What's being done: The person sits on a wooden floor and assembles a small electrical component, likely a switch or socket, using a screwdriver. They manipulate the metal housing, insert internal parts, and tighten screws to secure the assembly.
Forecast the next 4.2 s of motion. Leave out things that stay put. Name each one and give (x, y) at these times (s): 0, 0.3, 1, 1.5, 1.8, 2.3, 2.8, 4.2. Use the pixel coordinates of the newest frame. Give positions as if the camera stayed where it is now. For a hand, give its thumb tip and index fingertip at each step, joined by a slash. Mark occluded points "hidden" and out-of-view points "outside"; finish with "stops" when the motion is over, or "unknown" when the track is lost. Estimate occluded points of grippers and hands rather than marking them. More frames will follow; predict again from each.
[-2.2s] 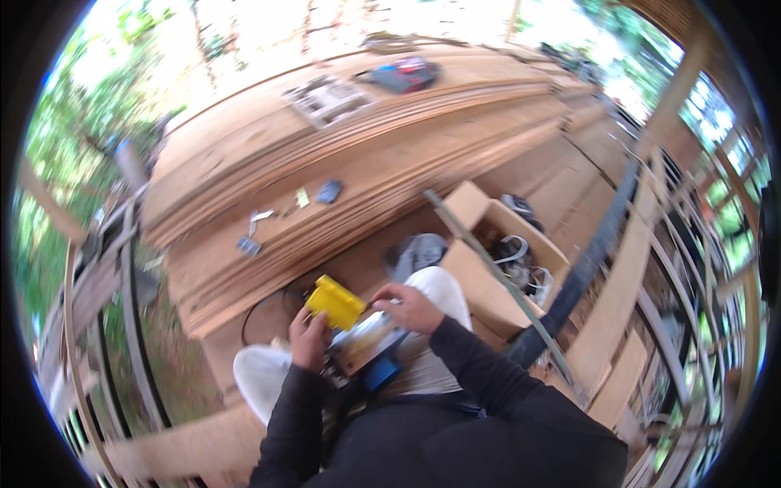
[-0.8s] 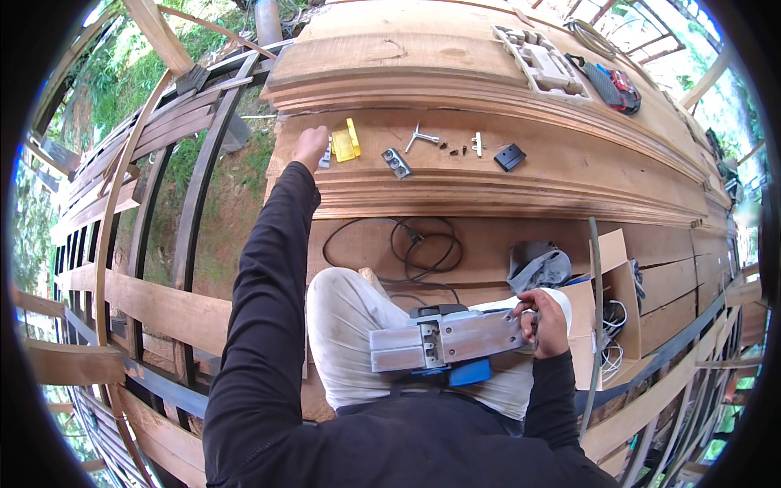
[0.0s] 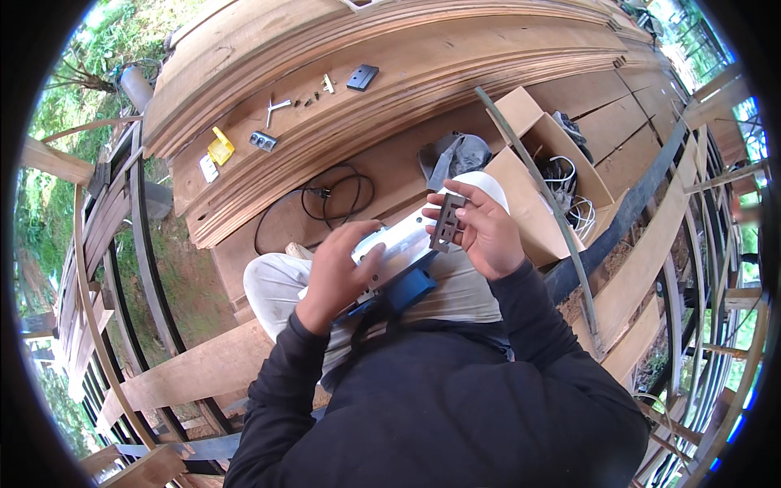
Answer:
blue electric planer: (393, 268) (363, 274) (387, 256) (388, 257) (387, 254) (384, 255) (387, 257) (377, 259)
slotted metal planer blade: (448, 222) (456, 239) (444, 239) (464, 251) (458, 267) (458, 276) (479, 261) (482, 252)
left hand: (379, 248)/(373, 223) (434, 267)/(431, 248) (396, 241)/(369, 217) (399, 241)/(368, 217) (395, 239)/(368, 218) (397, 240)/(367, 221) (399, 239)/(368, 222) (354, 221)/(348, 233)
right hand: (463, 213)/(445, 185) (470, 231)/(460, 190) (463, 252)/(459, 244) (476, 254)/(480, 242) (478, 247)/(477, 224) (478, 254)/(475, 234) (484, 244)/(471, 230) (495, 278)/(506, 287)

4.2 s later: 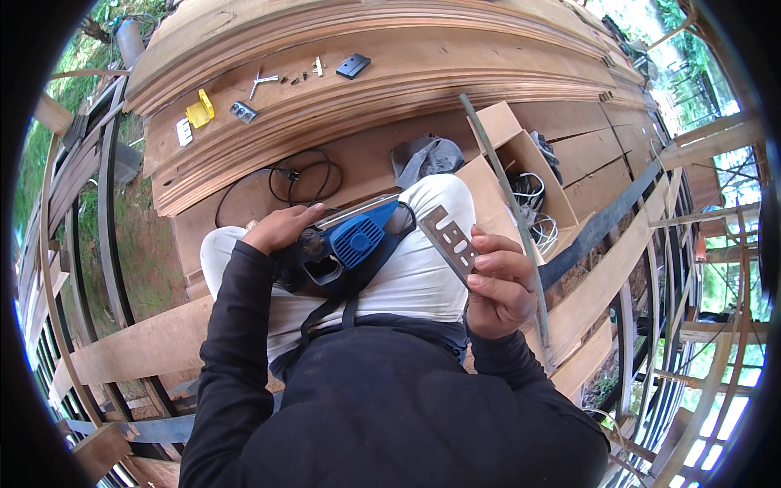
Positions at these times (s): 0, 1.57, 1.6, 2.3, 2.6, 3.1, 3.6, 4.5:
blue electric planer: (338, 246) (320, 238) stops
slotted metal planer blade: (450, 244) (416, 271) (416, 272) (406, 272) (394, 280) stops
left hand: (321, 204)/(312, 217) (401, 238)/(405, 248) (399, 234)/(404, 248) (395, 247)/(399, 250) (381, 247)/(384, 254) (363, 239)/(377, 250) stops
right hand: (460, 272)/(472, 280) (420, 294)/(422, 300) (419, 294)/(421, 300) (428, 283)/(429, 266) (401, 283)/(398, 275) (402, 281)/(394, 280) stops

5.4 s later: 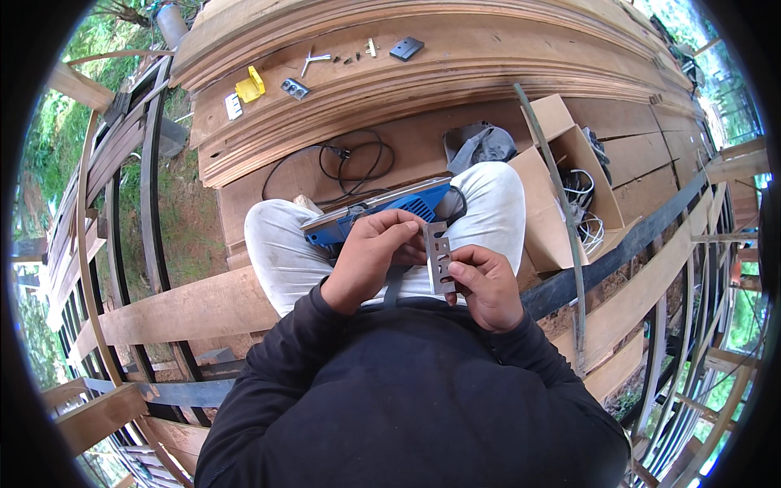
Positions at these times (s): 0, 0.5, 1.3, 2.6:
slotted metal planer blade: (439, 257) (436, 260) (442, 250) (522, 228)
left hand: (413, 223)/(422, 226) (419, 233)/(439, 216) (427, 218)/(449, 215) (352, 184)/(347, 184)
right hand: (454, 263)/(444, 264) (448, 265)/(438, 262) (455, 260)/(444, 258) (524, 235)/(524, 232)

